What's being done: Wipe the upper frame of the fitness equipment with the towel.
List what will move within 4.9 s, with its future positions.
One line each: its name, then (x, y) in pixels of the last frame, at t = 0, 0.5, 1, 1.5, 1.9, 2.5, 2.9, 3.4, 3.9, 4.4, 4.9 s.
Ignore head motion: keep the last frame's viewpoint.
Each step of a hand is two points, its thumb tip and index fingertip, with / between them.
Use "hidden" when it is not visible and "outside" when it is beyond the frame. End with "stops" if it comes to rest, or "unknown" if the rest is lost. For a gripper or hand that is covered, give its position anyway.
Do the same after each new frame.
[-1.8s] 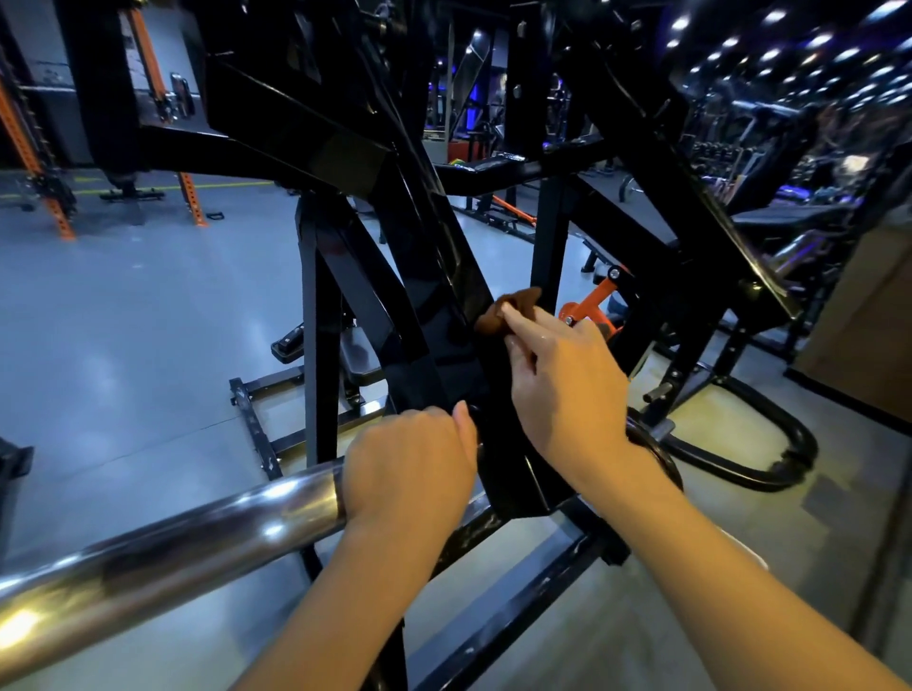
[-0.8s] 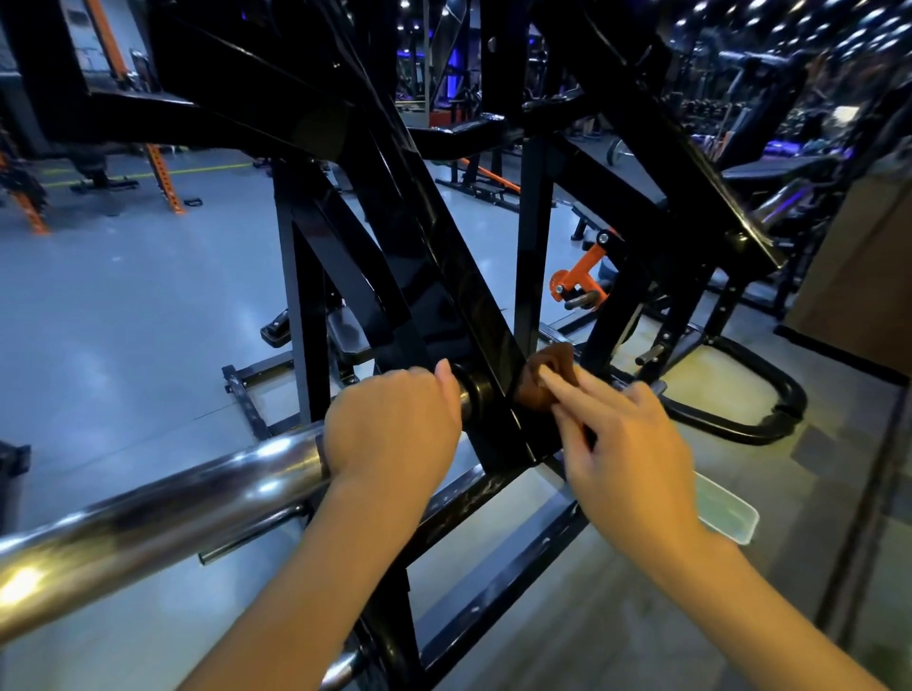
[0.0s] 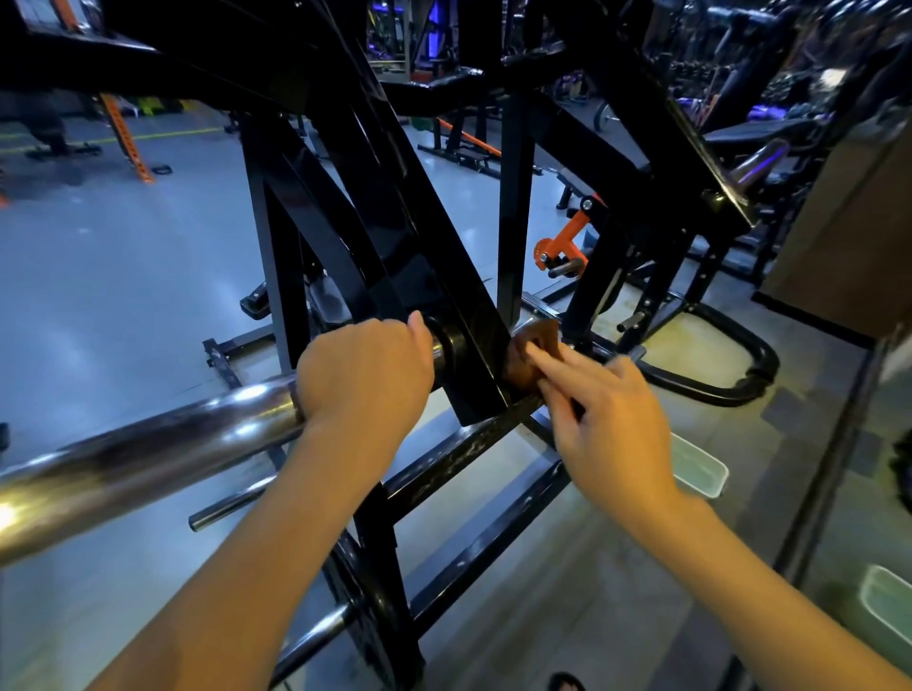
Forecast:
brown towel: (530, 353) (492, 304) (452, 253) (446, 229) (447, 243) (407, 164) (483, 292) (536, 246) (482, 276) (432, 199) (435, 221)
left hand: (422, 305)/(387, 367) (418, 306)/(388, 370) (416, 312)/(393, 339) (426, 303)/(398, 357) (404, 306)/(390, 375) (403, 318)/(392, 380) (396, 330)/(400, 288) (568, 279)/(526, 270) (507, 283)/(478, 236) (410, 302)/(397, 332) (392, 306)/(386, 348)
right hand: (544, 385)/(534, 341) (513, 340)/(496, 299) (479, 279)/(449, 245) (478, 250)/(440, 225) (478, 273)/(441, 240) (439, 193)/(403, 160) (517, 313)/(479, 285) (555, 231)/(503, 229) (496, 305)/(476, 220) (425, 224)/(423, 171) (422, 229)/(444, 170)

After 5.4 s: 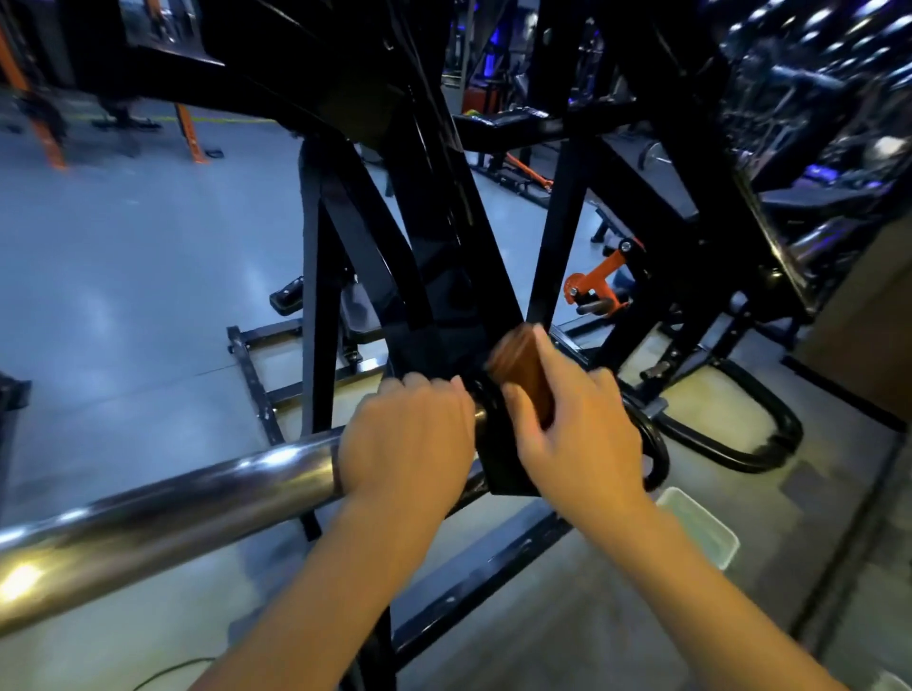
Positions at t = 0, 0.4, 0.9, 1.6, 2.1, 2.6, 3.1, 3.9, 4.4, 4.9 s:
brown towel: (520, 368) (556, 472) (514, 357) (572, 253) (549, 256) (521, 196) (545, 180) (582, 182) (558, 199) (498, 269)
left hand: (445, 383)/(424, 392) (452, 378)/(427, 389) (448, 385)/(433, 387) (534, 198)/(494, 187) (511, 183)/(499, 207) (495, 173)/(485, 189) (521, 112)/(530, 111) (573, 137)/(568, 122) (417, 84)/(433, 101) (351, 47)/(335, 12)
right hand: (503, 384)/(534, 316) (545, 495)/(579, 421) (508, 376)/(538, 317) (573, 197)/(522, 241) (615, 258)/(537, 237) (546, 172)/(517, 166) (568, 116)/(564, 94) (597, 124)/(562, 121) (558, 174)/(538, 149) (508, 285)/(487, 235)

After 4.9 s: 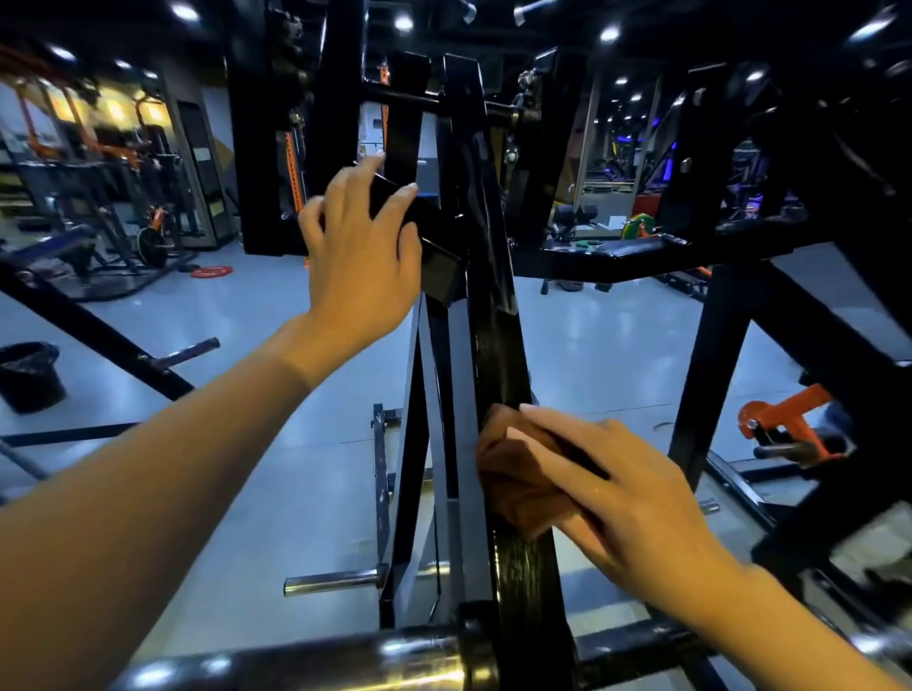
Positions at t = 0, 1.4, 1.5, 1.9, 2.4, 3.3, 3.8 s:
brown towel: (522, 467) (493, 318) (477, 315) (483, 301) (479, 311) (482, 295) (488, 304)
left hand: (407, 225)/(404, 194) (426, 190)/(417, 222) (424, 190)/(414, 222) (431, 198)/(416, 213) stops
right hand: (535, 488)/(511, 423) (500, 342)/(498, 306) (487, 342)/(480, 305) (493, 330)/(489, 291) (492, 342)/(485, 304) (493, 325)/(488, 288) (507, 330)/(490, 296)

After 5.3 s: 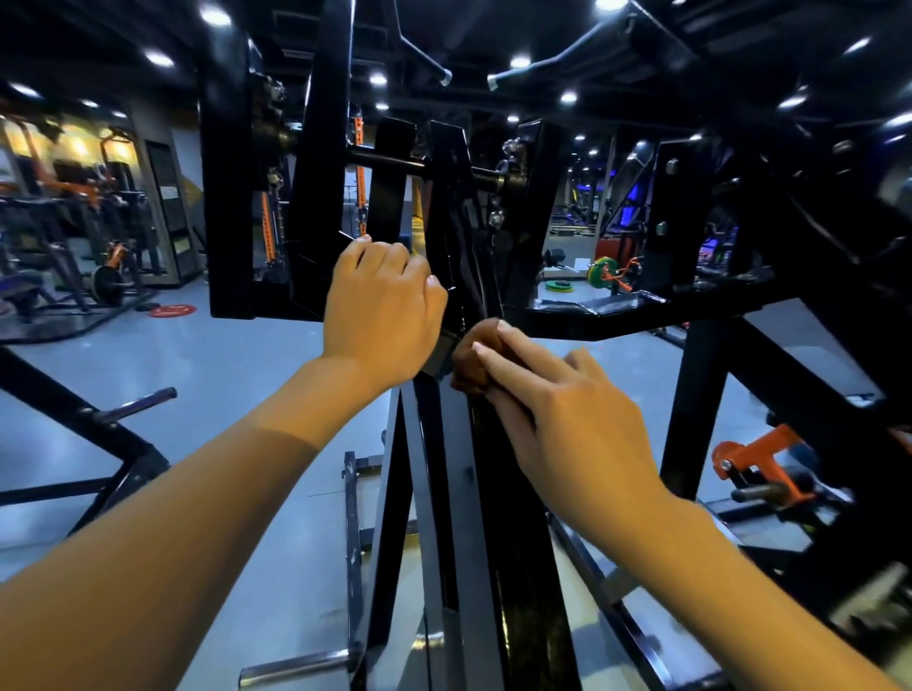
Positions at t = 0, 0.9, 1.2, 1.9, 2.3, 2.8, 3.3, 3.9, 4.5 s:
brown towel: (476, 358) (474, 356) (469, 319) (477, 293) (468, 290) (458, 296) (475, 312) (463, 261) (475, 280)
left hand: (426, 270)/(406, 282) (424, 268)/(408, 284) (427, 273)/(411, 286) (394, 243)/(384, 284) stops
right hand: (492, 391)/(477, 349) (489, 390)/(474, 350) (480, 349)/(466, 311) (480, 308)/(460, 287) (474, 300)/(450, 279) (471, 323)/(460, 300) (492, 334)/(475, 307) (472, 274)/(452, 253) (490, 287)/(470, 281)

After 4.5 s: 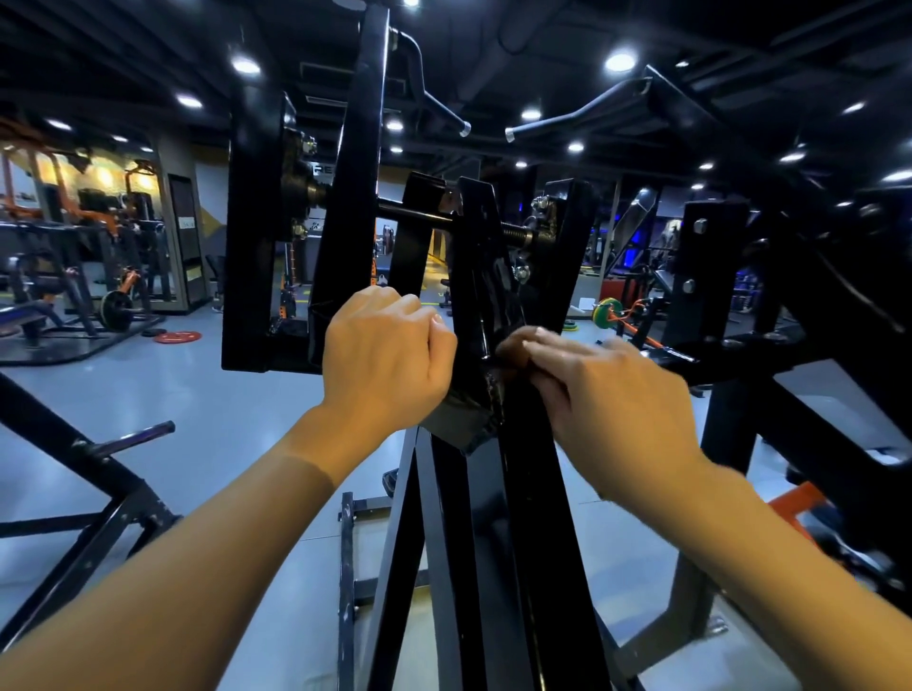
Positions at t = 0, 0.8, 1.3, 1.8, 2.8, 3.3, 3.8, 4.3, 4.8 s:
brown towel: (514, 352) (498, 314) (494, 333) (515, 340) (484, 308) (502, 369) (592, 608) (736, 676) (718, 647)
left hand: (425, 306)/(411, 354) (427, 307)/(414, 351) (425, 307)/(411, 351) (424, 307)/(411, 352) (425, 308)/(410, 351) (428, 306)/(414, 352) (446, 394)/(446, 377) (668, 594)/(665, 633) (675, 586)/(687, 574)
right hand: (531, 361)/(508, 352) (516, 329)/(497, 318) (512, 347)/(492, 328) (532, 341)/(509, 332) (497, 308)/(490, 301) (515, 381)/(499, 353) (613, 616)/(568, 564) (762, 587)/(674, 577) (782, 627)/(712, 564)

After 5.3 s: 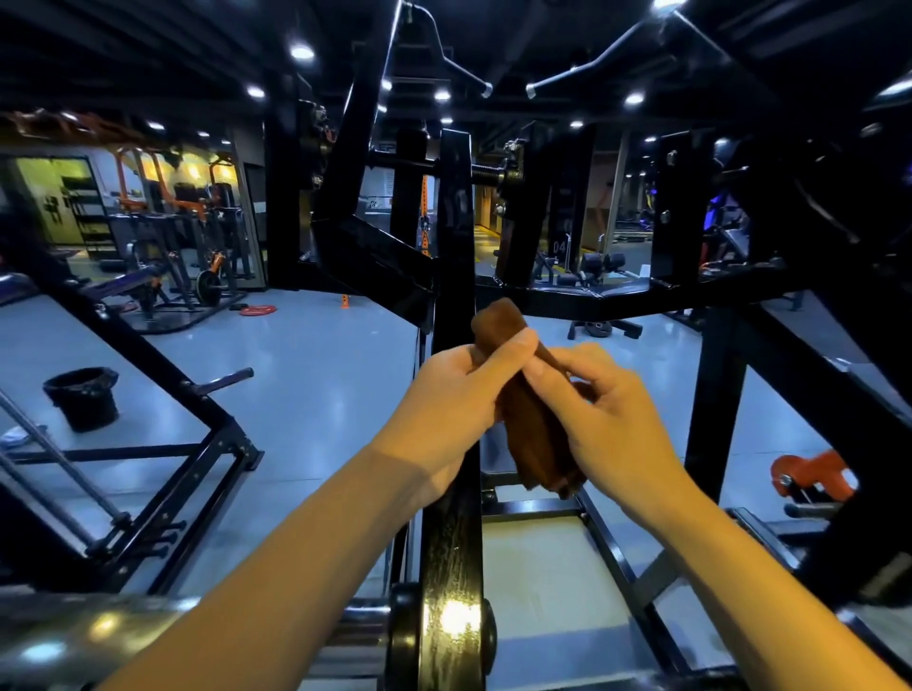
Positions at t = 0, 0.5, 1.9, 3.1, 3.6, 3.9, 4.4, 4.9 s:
brown towel: (529, 399) (454, 354) (435, 271) (450, 244) (448, 238) (435, 209) (442, 219) (448, 218)
left hand: (527, 340)/(537, 359) (381, 394)/(397, 423) (365, 246)/(373, 235) (406, 218)/(398, 258) stops
right hand: (534, 361)/(515, 350) (462, 377)/(465, 314) (449, 277)/(445, 247) (454, 254)/(455, 224) (457, 247)/(451, 215) (436, 217)/(433, 188) (446, 231)/(438, 201) (452, 224)/(447, 191)

